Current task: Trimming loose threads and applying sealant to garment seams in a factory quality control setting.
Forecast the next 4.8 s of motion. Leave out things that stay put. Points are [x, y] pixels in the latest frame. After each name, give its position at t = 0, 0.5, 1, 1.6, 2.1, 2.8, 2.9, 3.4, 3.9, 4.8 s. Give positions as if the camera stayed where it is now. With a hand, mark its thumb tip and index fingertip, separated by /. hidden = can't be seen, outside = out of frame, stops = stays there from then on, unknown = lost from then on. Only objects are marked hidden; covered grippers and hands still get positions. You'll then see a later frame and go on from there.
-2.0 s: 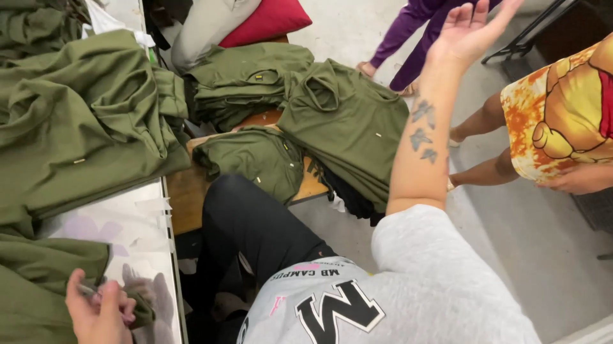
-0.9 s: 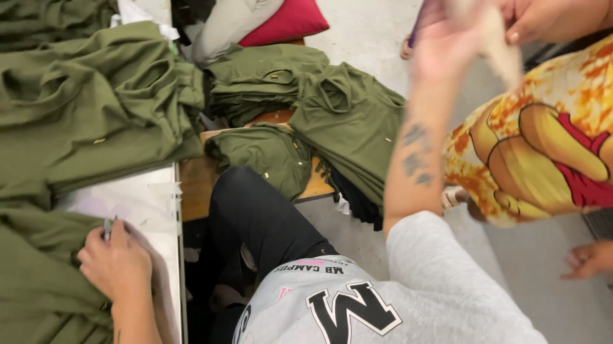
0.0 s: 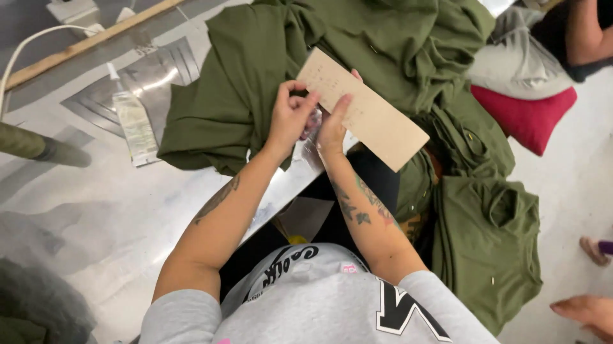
tan cardboard strip with handwritten notes: [362, 108] [290, 100] [289, 103] [288, 106] stops
left hand: [315, 93]/[302, 86] [267, 62]/[242, 27] [256, 61]/[266, 49] [258, 63]/[274, 58] [264, 69]/[275, 61] [262, 69]/[275, 61] [259, 66]/[274, 60] [267, 77]/[274, 63] [274, 81]/[279, 77] [282, 83]/[277, 71]
right hand: [349, 91]/[354, 70] [328, 96]/[312, 91] [298, 128]/[279, 89] [295, 118]/[275, 82] [294, 134]/[275, 99] [308, 156]/[292, 133] [343, 144]/[334, 123] [305, 107]/[300, 112] stops

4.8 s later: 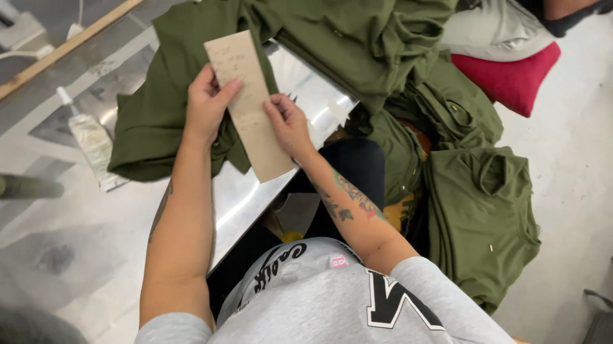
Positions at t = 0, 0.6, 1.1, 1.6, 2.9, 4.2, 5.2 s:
left hand: [239, 79]/[233, 67] [235, 83]/[231, 73] [233, 81]/[235, 74] [229, 76]/[240, 75] [210, 66]/[237, 71] [237, 71]/[239, 78] [233, 72]/[235, 80]

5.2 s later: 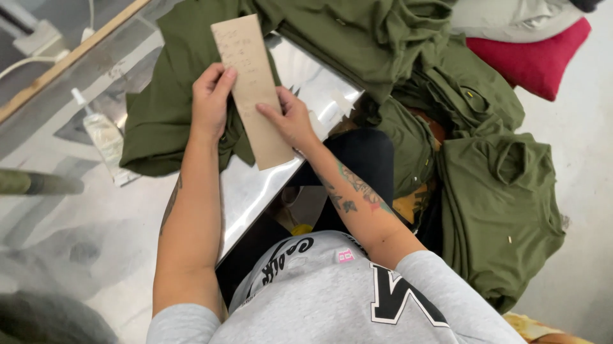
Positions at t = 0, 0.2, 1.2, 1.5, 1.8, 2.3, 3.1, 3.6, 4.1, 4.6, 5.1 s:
tan cardboard strip with handwritten notes: [253, 92] [254, 92] [268, 94] [268, 94] [257, 87] [268, 78] [266, 75] [266, 78] [267, 76] [266, 76] [256, 79]
left hand: [233, 70]/[235, 77] [238, 73]/[239, 76] [264, 81]/[262, 74] [263, 80]/[261, 74] [242, 69]/[247, 66] [243, 71]/[250, 75] [246, 69]/[250, 78] [245, 72]/[250, 79] [246, 70]/[251, 79] [229, 63]/[220, 37] [224, 63]/[214, 33]
right hand: [258, 103]/[261, 93] [261, 101]/[263, 99] [280, 96]/[291, 111] [277, 97]/[289, 111] [272, 99]/[274, 103] [280, 88]/[277, 88] [273, 93]/[271, 85] [287, 84]/[273, 44] [273, 92]/[271, 85] [274, 89]/[270, 87] [268, 93]/[264, 88]

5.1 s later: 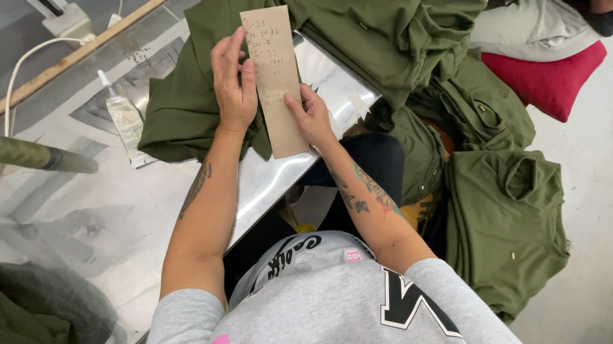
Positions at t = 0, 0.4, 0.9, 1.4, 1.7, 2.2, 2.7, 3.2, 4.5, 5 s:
left hand: [248, 65]/[241, 35] [248, 64]/[242, 36] [247, 66]/[239, 37] [249, 68]/[247, 44] [250, 68]/[250, 42] [254, 69]/[253, 44] [260, 72]/[260, 45] [256, 70]/[257, 43] [260, 72]/[251, 44] [254, 69]/[244, 44]

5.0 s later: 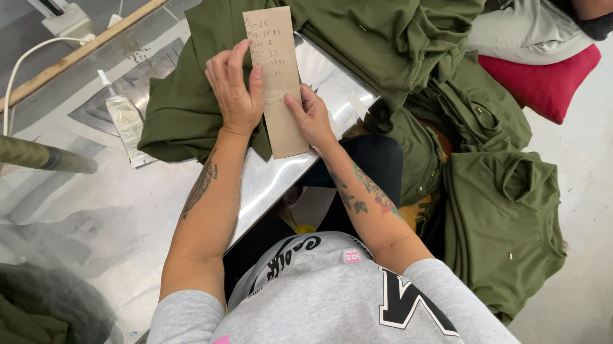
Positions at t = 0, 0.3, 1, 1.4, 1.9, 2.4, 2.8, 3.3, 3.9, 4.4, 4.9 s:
left hand: [257, 68]/[247, 43] [260, 70]/[258, 49] [263, 72]/[265, 49] [267, 73]/[268, 49] [271, 73]/[270, 48] [271, 74]/[270, 48] [271, 73]/[269, 48] [270, 74]/[269, 48] [270, 75]/[267, 47] [257, 70]/[245, 42] [256, 69]/[247, 43]

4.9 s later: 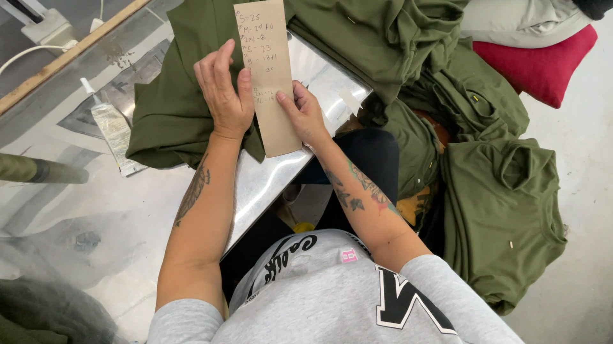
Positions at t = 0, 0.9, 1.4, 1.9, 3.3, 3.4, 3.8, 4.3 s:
right hand: [279, 92]/[274, 88] [279, 95]/[278, 91] [279, 95]/[278, 96] [281, 93]/[281, 96] stops

